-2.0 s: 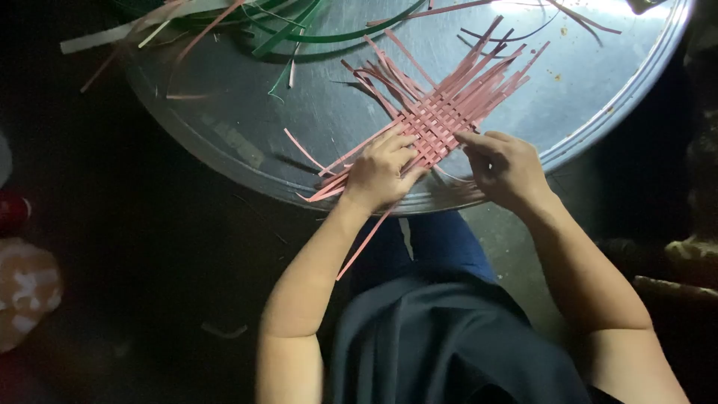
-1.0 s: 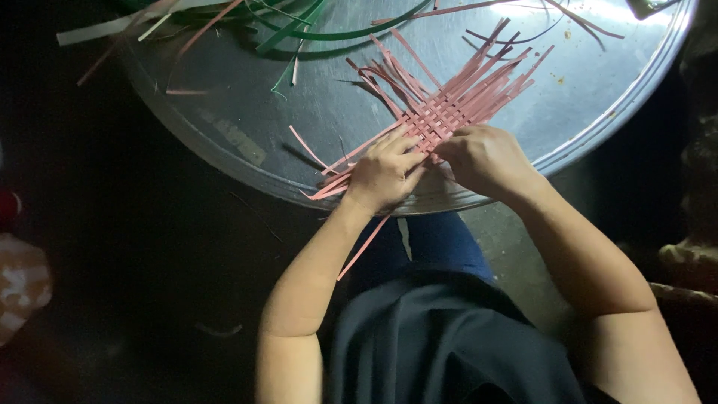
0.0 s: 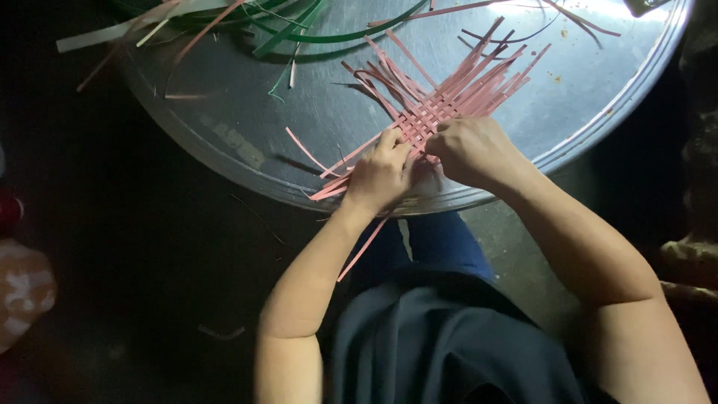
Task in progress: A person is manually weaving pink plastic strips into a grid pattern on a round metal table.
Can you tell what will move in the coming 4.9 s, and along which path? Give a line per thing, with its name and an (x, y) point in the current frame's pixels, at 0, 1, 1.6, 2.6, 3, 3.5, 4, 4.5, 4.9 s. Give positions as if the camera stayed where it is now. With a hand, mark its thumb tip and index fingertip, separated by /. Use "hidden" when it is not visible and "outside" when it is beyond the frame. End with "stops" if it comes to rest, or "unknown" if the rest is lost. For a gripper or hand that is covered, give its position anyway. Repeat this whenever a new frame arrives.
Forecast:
left hand: (413, 153)/(406, 157) (413, 159)/(404, 164) (409, 157)/(403, 161) (414, 164)/(414, 156) (423, 162)/(416, 152) (422, 166)/(416, 152) (422, 166)/(418, 153) (417, 160)/(413, 149) (423, 162)/(413, 148)
right hand: (448, 156)/(445, 162) (439, 164)/(437, 162) (431, 166)/(441, 175) (415, 136)/(414, 132) (443, 167)/(439, 161) (449, 177)/(442, 170) (434, 165)/(426, 165) (447, 174)/(446, 162) (442, 167)/(440, 169)

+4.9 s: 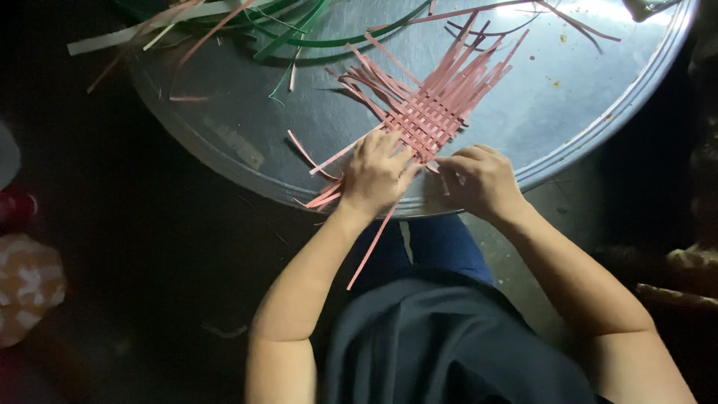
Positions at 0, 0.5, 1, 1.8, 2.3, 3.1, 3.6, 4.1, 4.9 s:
right hand: (439, 168)/(438, 169) (433, 163)/(431, 166) (441, 170)/(436, 165) (433, 167)/(427, 160) (430, 168)/(425, 166) (429, 167)/(430, 167) (432, 168)/(432, 169) (428, 157)/(423, 159) (432, 166)/(436, 171)

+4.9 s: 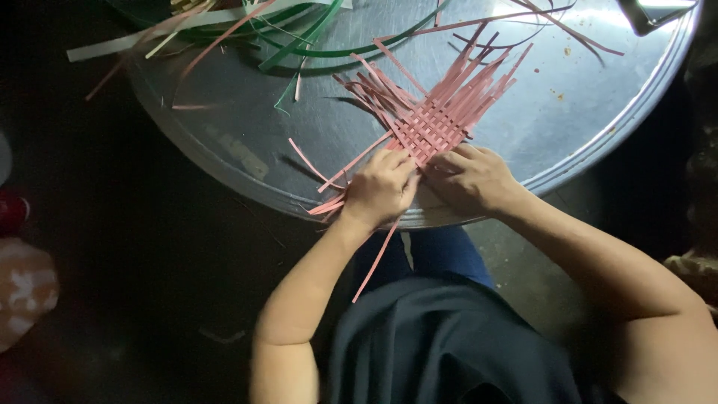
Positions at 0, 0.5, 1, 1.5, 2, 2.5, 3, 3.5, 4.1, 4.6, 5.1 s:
pink woven strip mat: (427, 134) (431, 130) (433, 132) (433, 131) (432, 131) (430, 137) (420, 150) (429, 163) (417, 178) stops
left hand: (418, 177)/(415, 164) (394, 120)/(388, 127) (383, 125)/(392, 145) (374, 123)/(389, 126) (389, 121)/(390, 120) (420, 272)/(422, 275) (447, 294)/(449, 270) (417, 198)/(424, 168) (413, 158)/(402, 125) (416, 172)/(409, 150) (424, 170)/(424, 147)
right hand: (434, 177)/(438, 182) (429, 181)/(433, 175) (429, 173)/(432, 172) (432, 174)/(430, 167) (434, 175)/(431, 168) (463, 136)/(470, 111) (401, 136)/(390, 123) (425, 134)/(470, 136) (440, 183)/(444, 159) (448, 174)/(436, 145) (436, 178)/(441, 146)

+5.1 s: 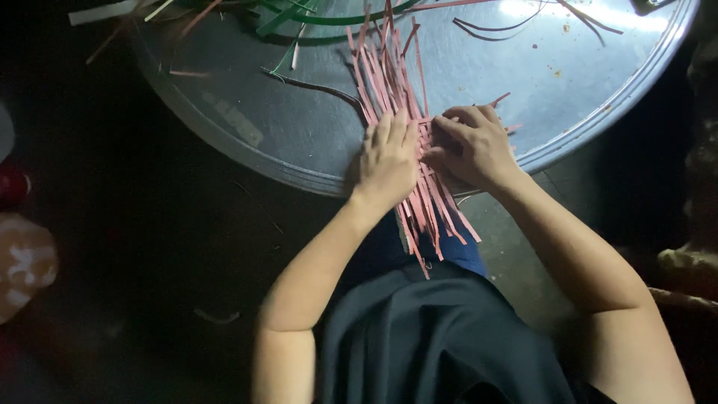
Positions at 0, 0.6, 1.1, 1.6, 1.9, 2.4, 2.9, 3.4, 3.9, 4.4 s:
left hand: (416, 143)/(417, 120) (415, 154)/(409, 141) (410, 147)/(414, 123) (413, 148)/(415, 123) (413, 152)/(415, 126) (412, 153)/(409, 139) (416, 153)/(413, 137) (409, 156)/(409, 157) (414, 154)/(410, 159) (416, 154)/(413, 155)
right hand: (428, 151)/(433, 119) (413, 42)/(411, 26) (443, 130)/(434, 126) (433, 138)/(433, 129) (425, 123)/(422, 113) (421, 126)/(424, 119) (424, 131)/(425, 120) (426, 136)/(429, 128) (424, 131)/(431, 123) (431, 136)/(430, 132)

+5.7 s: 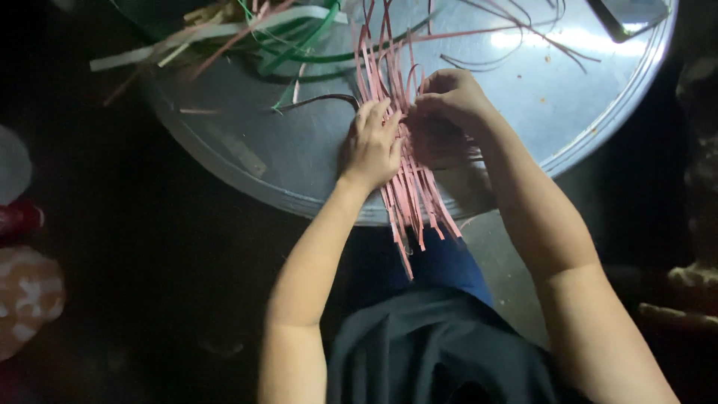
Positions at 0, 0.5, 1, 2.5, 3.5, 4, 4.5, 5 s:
left hand: (397, 135)/(401, 113) (398, 120)/(396, 104) (399, 128)/(396, 121) (399, 130)/(396, 133) (397, 130)/(398, 128) (404, 130)/(406, 113) (404, 131)/(403, 121) (390, 115)/(399, 102)
right hand: (414, 101)/(423, 97) (408, 94)/(411, 87) (412, 109)/(410, 101) (415, 115)/(414, 109) (414, 116)/(416, 111) (419, 102)/(426, 102) (419, 104)/(424, 108) (426, 102)/(431, 99)

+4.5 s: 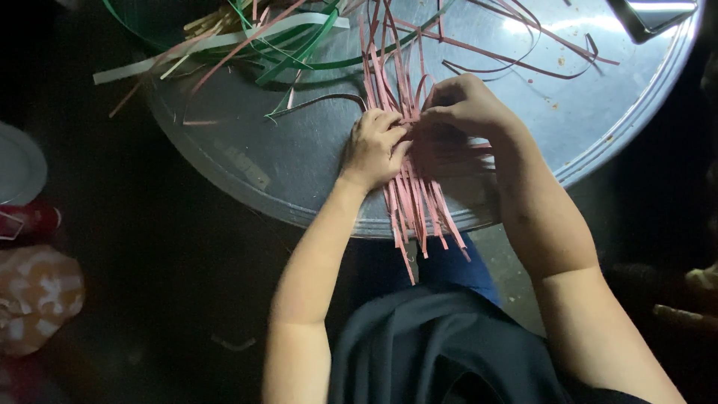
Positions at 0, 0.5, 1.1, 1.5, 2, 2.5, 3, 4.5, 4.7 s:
pink woven strip mat: (401, 148) (400, 150) (396, 146) (379, 137) (374, 141) (377, 141) (379, 145) (385, 152) (382, 154)
left hand: (408, 143)/(406, 133) (392, 127)/(402, 114) (396, 138)/(394, 131) (385, 137)/(383, 132) (386, 139)/(379, 130) (386, 142)/(384, 130) (387, 148)/(386, 136) (390, 154)/(346, 108) (402, 154)/(400, 123)
right hand: (423, 116)/(429, 119) (430, 114)/(435, 111) (404, 104)/(411, 103) (417, 99)/(429, 97) (400, 117)/(408, 110) (403, 122)/(405, 113) (408, 130)/(410, 118) (407, 125)/(419, 116) (407, 124)/(415, 111)

